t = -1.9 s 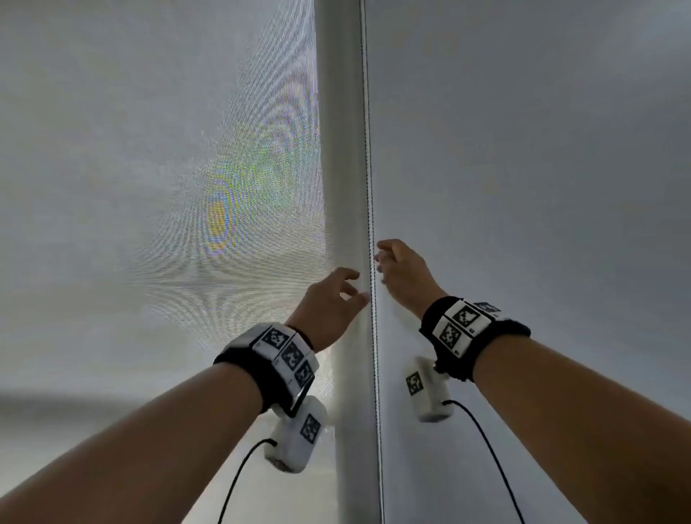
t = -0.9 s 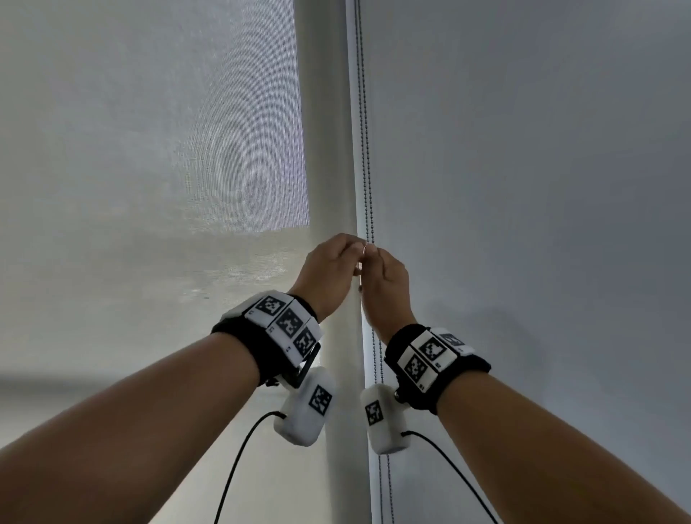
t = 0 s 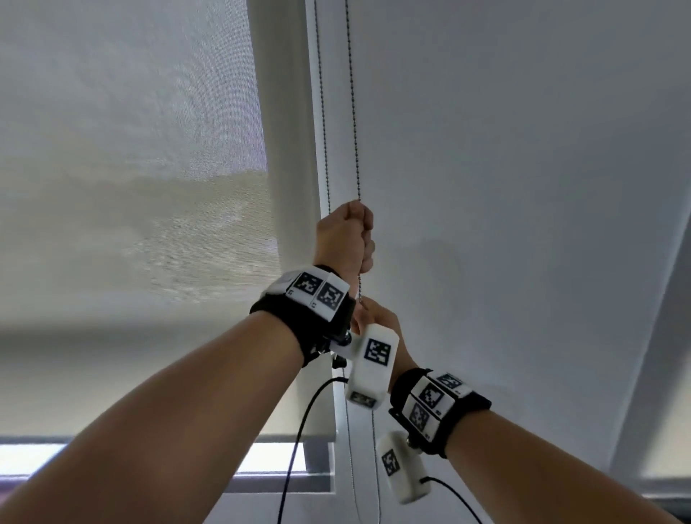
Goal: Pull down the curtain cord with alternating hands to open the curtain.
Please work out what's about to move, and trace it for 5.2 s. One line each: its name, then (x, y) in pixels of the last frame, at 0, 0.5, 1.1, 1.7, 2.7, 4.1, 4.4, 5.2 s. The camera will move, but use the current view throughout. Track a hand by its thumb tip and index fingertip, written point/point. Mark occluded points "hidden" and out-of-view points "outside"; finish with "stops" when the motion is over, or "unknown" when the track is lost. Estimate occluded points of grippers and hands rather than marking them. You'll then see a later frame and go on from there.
beaded curtain cord: (360, 281) (342, 263) (357, 301) (355, 274) (354, 240) (355, 274) (345, 226) (357, 279)
gray roller blind: (160, 219) (138, 192) (129, 184) (144, 171) (134, 124) (151, 70) (139, 45) outside
left hand: (358, 235)/(369, 226) (340, 320)/(352, 310) (335, 253)/(352, 258) (350, 208)/(361, 201) (348, 297)/(362, 282) (349, 222)/(359, 211) (347, 265)/(354, 257) (315, 235)/(348, 247)
right hand: (353, 308)/(357, 327) (350, 175)/(323, 196) (348, 202)/(350, 237) (357, 299)/(367, 332) (358, 122)/(328, 141) (363, 287)/(350, 308) (367, 187)/(344, 193) (351, 182)/(356, 208)

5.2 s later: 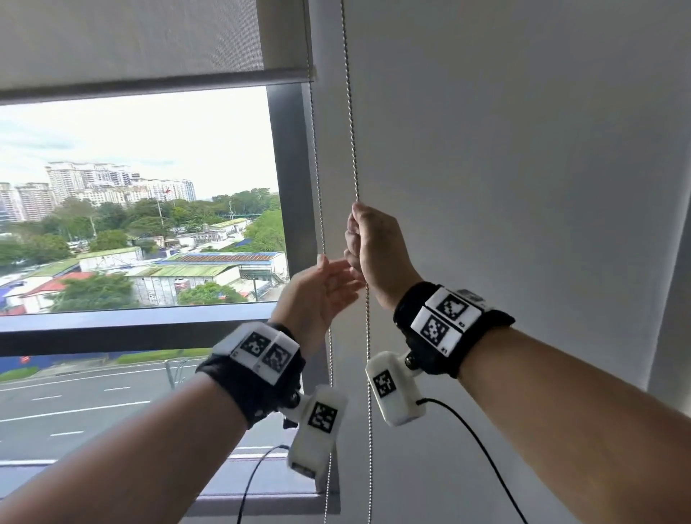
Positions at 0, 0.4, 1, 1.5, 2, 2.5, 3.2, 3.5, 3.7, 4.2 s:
beaded curtain cord: (367, 297) (367, 271) (359, 271) (358, 276) (367, 310) (369, 301) (356, 268) (361, 282) (367, 305) (366, 309)
left hand: (326, 255)/(357, 267) (353, 197)/(387, 209) (355, 273)/(366, 267) (359, 354)/(376, 343) (330, 253)/(358, 258) (363, 228)/(378, 244) (357, 328)/(366, 333) (358, 318)/(382, 328) (337, 277)/(362, 285) (359, 236)/(374, 256)
right hand: (359, 207)/(365, 231) (369, 284)/(369, 320) (380, 262)/(363, 274) (352, 171)/(346, 195) (358, 230)/(361, 256) (374, 319)/(385, 341) (368, 188)/(343, 205) (352, 190)/(362, 211) (356, 217)/(361, 241) (366, 320)/(373, 352)

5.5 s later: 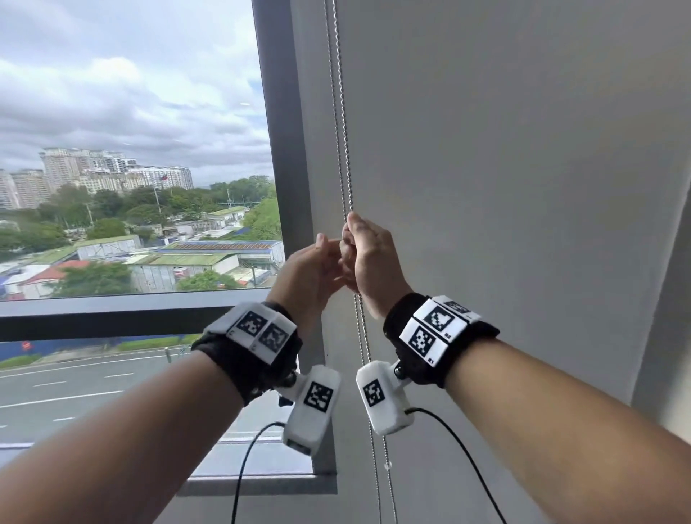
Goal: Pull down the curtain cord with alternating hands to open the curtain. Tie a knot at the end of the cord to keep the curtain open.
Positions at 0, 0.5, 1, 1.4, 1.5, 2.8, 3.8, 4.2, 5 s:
beaded curtain cord: (357, 300) (364, 282) (349, 295) (342, 210) (341, 212) (335, 237) (347, 233) (330, 221) (358, 195)
left hand: (326, 236)/(356, 249) (354, 195)/(374, 209) (344, 248)/(351, 244) (344, 241)/(352, 240) (345, 224)/(356, 237) (341, 264)/(348, 262) (336, 246)/(346, 246) (332, 235)/(345, 248) (367, 234)/(338, 214)
right hand: (353, 216)/(355, 243) (367, 310)/(364, 332) (371, 245)/(352, 255) (334, 139)/(312, 155) (331, 143)/(312, 162) (338, 201)/(322, 206) (344, 269)/(338, 289) (357, 292)/(376, 314) (342, 175)/(338, 189)

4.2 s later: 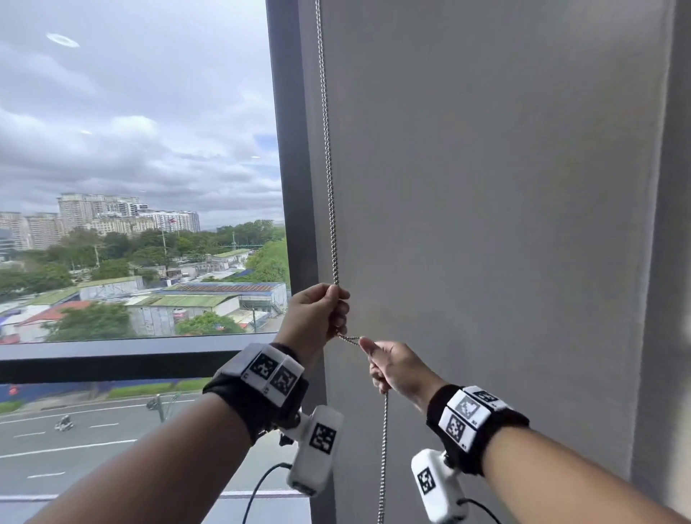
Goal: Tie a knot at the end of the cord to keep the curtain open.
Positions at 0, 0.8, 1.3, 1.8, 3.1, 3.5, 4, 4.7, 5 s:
beaded curtain cord: (335, 276) (359, 255) (363, 235) (367, 249) (369, 261) (381, 257) (363, 264) (364, 276) (362, 274)
left hand: (337, 288)/(348, 300) (367, 287)/(342, 269) (359, 263)/(361, 275) (386, 277)/(393, 283) (327, 317)/(311, 337) (312, 347)/(298, 365) (362, 287)/(361, 288) (360, 301)/(368, 308) (359, 309)/(372, 320)
right hand: (359, 339)/(376, 359) (346, 240)/(342, 251) (357, 233)/(354, 245) (364, 239)/(362, 248) (356, 275)/(385, 268) (390, 264)/(401, 266) (363, 270)/(373, 267) (371, 260)/(359, 254) (366, 256)/(360, 248)

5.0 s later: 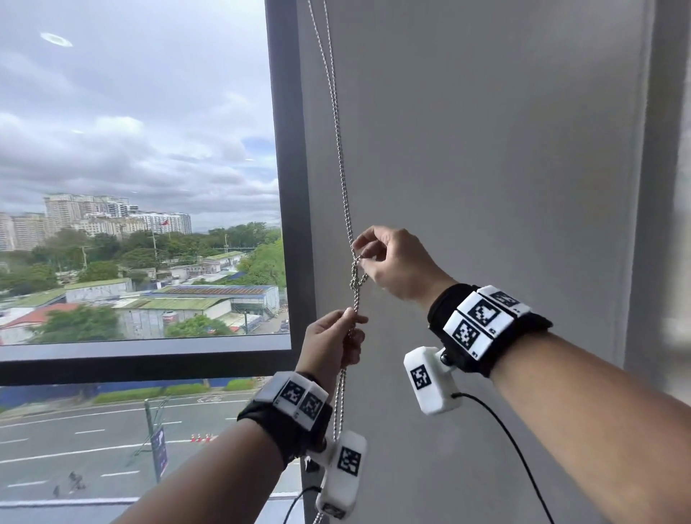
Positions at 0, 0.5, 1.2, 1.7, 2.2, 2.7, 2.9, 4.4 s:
beaded curtain cord: (356, 276) (351, 282) (364, 275) (371, 278) (353, 254) (348, 240) (348, 249) (358, 266)
left hand: (354, 309)/(366, 321) (349, 297)/(364, 303) (341, 384)/(340, 393) (328, 250)/(340, 257) (358, 215)/(368, 224) (337, 260)/(342, 247) (357, 257)/(331, 240) (323, 332)/(308, 350)
right hand: (361, 259)/(355, 250) (348, 268)/(351, 258) (355, 249)/(355, 256) (360, 251)/(360, 254) (354, 246)/(343, 259) (364, 250)/(363, 253) (357, 243)/(356, 244) (364, 259)/(363, 266)

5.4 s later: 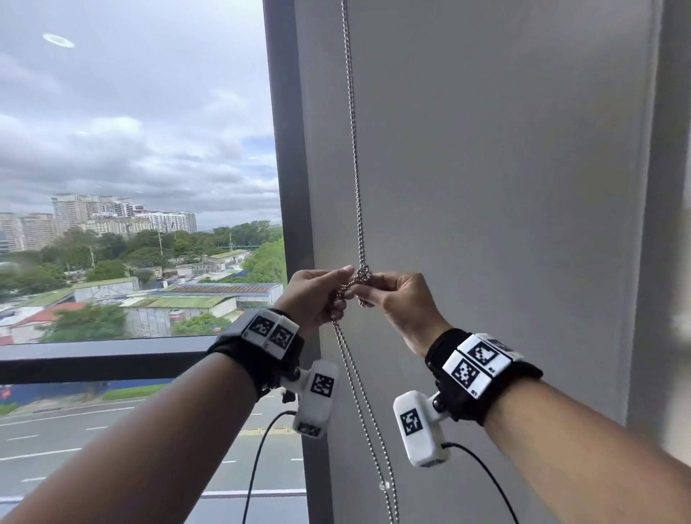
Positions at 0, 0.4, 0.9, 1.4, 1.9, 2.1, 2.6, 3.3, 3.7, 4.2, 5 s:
beaded curtain cord: (361, 277) (359, 282) (343, 297) (350, 301) (346, 302) (349, 302) (356, 297) (344, 269) (349, 267) (341, 258) (340, 259)
left hand: (355, 269)/(358, 282) (352, 282)/(356, 293) (339, 287)/(341, 304) (347, 309)/(342, 320) (347, 325)/(355, 331) (355, 359)/(365, 366) (328, 327)/(340, 332) (354, 221)/(358, 227) (355, 241)/(361, 239) (344, 238)/(327, 220) (333, 281)/(322, 288)
right hand: (351, 289)/(353, 285) (353, 296)/(364, 288) (356, 301)/(359, 301) (336, 281)/(338, 293) (336, 276)/(334, 286) (335, 254)/(333, 263) (341, 257)/(339, 262) (342, 246)/(344, 264) (348, 255)/(350, 268) (345, 235)/(348, 235) (347, 247)/(342, 261)

